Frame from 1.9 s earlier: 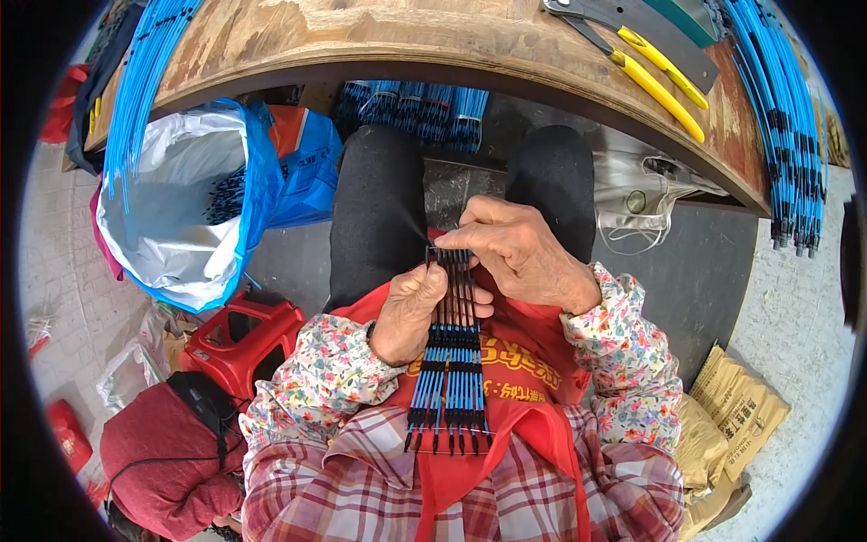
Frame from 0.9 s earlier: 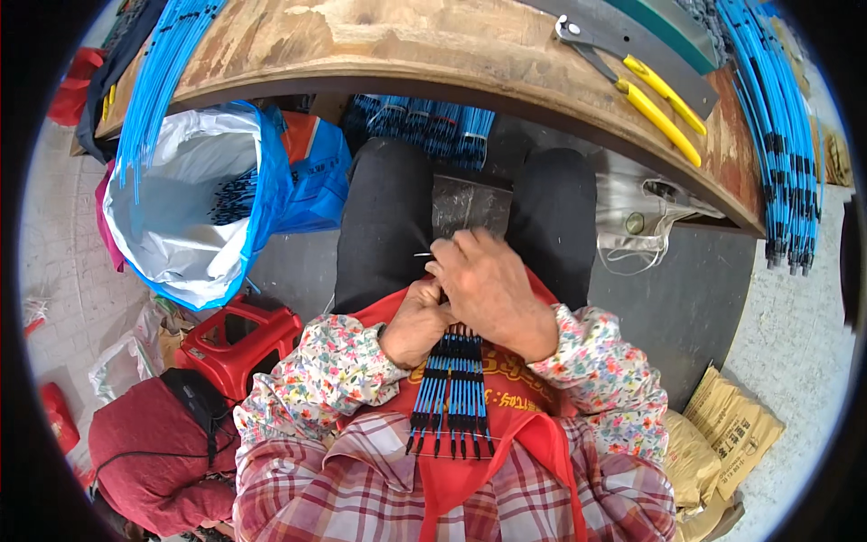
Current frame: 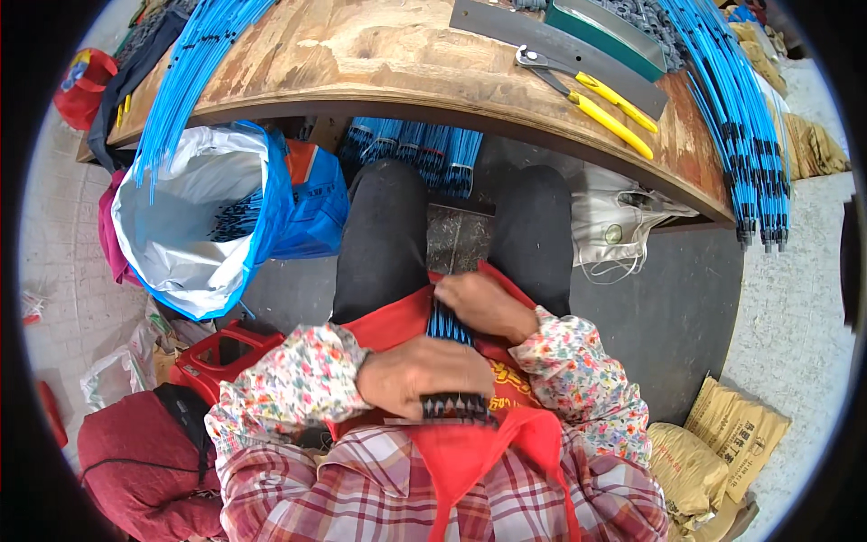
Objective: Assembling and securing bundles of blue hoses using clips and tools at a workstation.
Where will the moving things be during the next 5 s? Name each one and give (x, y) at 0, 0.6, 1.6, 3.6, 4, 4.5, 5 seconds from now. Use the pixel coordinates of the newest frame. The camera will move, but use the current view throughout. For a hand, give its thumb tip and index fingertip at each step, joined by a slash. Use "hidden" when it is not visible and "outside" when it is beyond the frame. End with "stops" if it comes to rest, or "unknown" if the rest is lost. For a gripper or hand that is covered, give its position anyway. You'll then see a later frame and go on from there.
bundle of blue rods with black fittings strung on wire: (448, 333) (460, 230) (473, 198) stops
grey plastic notched hub: hidden hidden hidden hidden (586, 24) (543, 132) (535, 133)
left hand: (456, 417)/(489, 389) (491, 238)/(503, 232) (505, 174)/(513, 168) (498, 178)/(507, 175) (498, 171)/(507, 165) (501, 177)/(514, 177) (499, 177)/(514, 179)
right hand: (440, 294)/(445, 294) (525, 237)/(524, 200) (535, 161)/(536, 157) outside (589, 14)/(582, 8) (551, 109)/(536, 108) (539, 108)/(528, 110)

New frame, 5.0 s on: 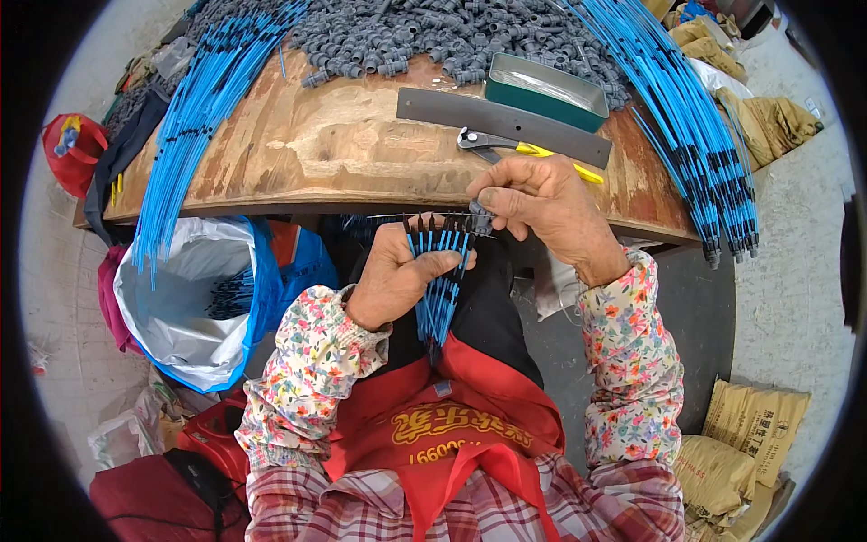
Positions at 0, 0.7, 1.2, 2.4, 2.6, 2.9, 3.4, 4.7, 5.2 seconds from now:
bundle of blue rods with black fittings strung on wire: (439, 280) (440, 282) (435, 278) (436, 277) (444, 281) (446, 279) (452, 277) (474, 270) (464, 284)
grey plastic notched hub: (480, 217) (475, 227) (468, 207) (466, 206) (477, 210) (481, 211) (489, 214) (511, 213) (480, 233)
left hand: (455, 258)/(468, 259) (462, 262)/(471, 208) (453, 251)/(455, 202) (453, 249)/(453, 202) (459, 253)/(465, 207) (461, 248)/(459, 208) (463, 248)/(463, 227) (480, 248)/(470, 225) (454, 254)/(462, 231)
right hand: (478, 195)/(473, 194) (474, 211)/(467, 208) (459, 269)/(468, 263) (474, 249)/(492, 235) (476, 231)/(487, 193) (474, 231)/(482, 195) (485, 228)/(491, 200) (501, 229)/(506, 192) (490, 253)/(484, 211)

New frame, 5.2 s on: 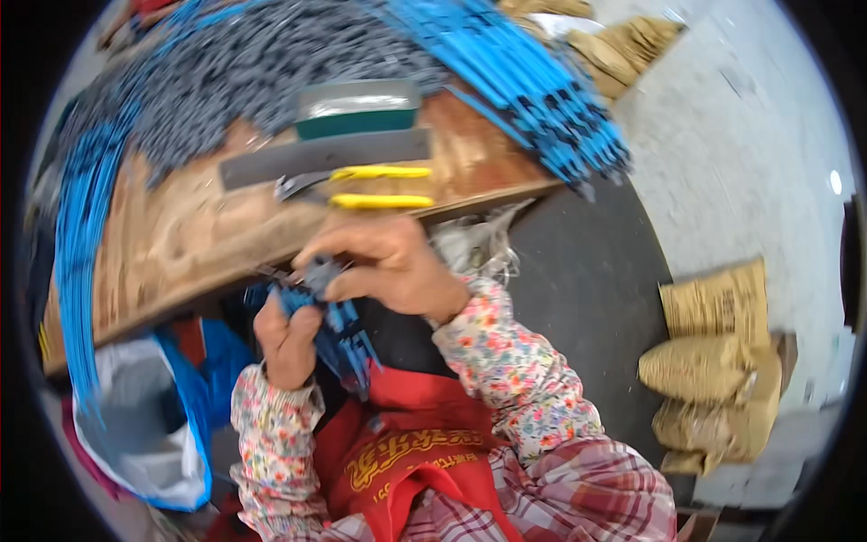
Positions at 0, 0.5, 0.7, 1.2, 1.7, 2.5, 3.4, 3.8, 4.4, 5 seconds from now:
bundle of blue rods with black fittings strung on wire: (329, 325) (341, 312) (335, 315) (332, 319) (330, 320) (332, 326) (334, 325) (346, 317) (342, 317) (333, 320)
grey plastic notched hub: (320, 274) (346, 250) (341, 250) (334, 250) (338, 258) (342, 274) (352, 268) (365, 263) (362, 269) (352, 279)
left hand: (312, 300)/(316, 274) (331, 286)/(335, 262) (330, 289)/(333, 263) (330, 290)/(331, 269) (333, 298)/(339, 286) (329, 311)/(348, 299) (335, 301)/(349, 285) (350, 295)/(358, 271) (341, 289)/(369, 268) (328, 287)/(362, 273)
right hand: (337, 288)/(316, 252) (347, 277)/(331, 241) (344, 271)/(329, 234) (336, 267)/(324, 231) (339, 278)/(325, 243) (346, 298)/(325, 260) (356, 290)/(338, 254) (377, 282)/(351, 245) (385, 292)/(347, 251) (370, 307)/(336, 261)

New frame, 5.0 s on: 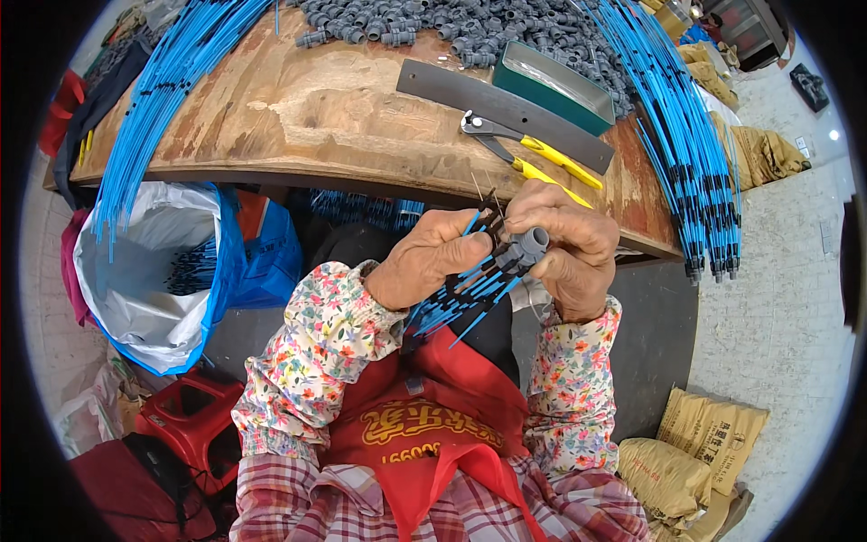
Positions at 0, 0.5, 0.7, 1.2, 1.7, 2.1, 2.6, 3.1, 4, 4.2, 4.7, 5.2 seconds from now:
bundle of blue rods with black fittings strung on wire: (471, 278) (456, 273) (461, 257) (490, 268) (489, 259) (477, 278) (470, 283) (471, 282) (480, 292) (479, 297) (466, 310) (497, 314)
grey plastic notched hub: (524, 249) (499, 227) (506, 190) (538, 214) (534, 215) (523, 237) (517, 230) (518, 238) (527, 239) (524, 255) (510, 268) (557, 278)
left hand: (485, 243)/(508, 244) (468, 236)/(497, 239) (482, 224)/(491, 211) (505, 254)/(494, 216) (490, 237)/(484, 208) (487, 252)/(487, 234) (479, 253)/(481, 247) (482, 250)/(476, 244) (489, 263)/(483, 245) (489, 280)/(482, 260) (483, 294)/(460, 291) (504, 301)/(498, 295)
right hand: (534, 285)/(511, 222) (507, 235)/(497, 177) (516, 213)/(535, 155) (524, 235)/(535, 191) (519, 235)/(533, 193) (514, 254)/(520, 207) (512, 260)/(508, 207) (485, 260)/(513, 201) (514, 258)/(526, 211) (512, 270)/(522, 227) (495, 297)/(500, 249) (550, 312)/(550, 254)

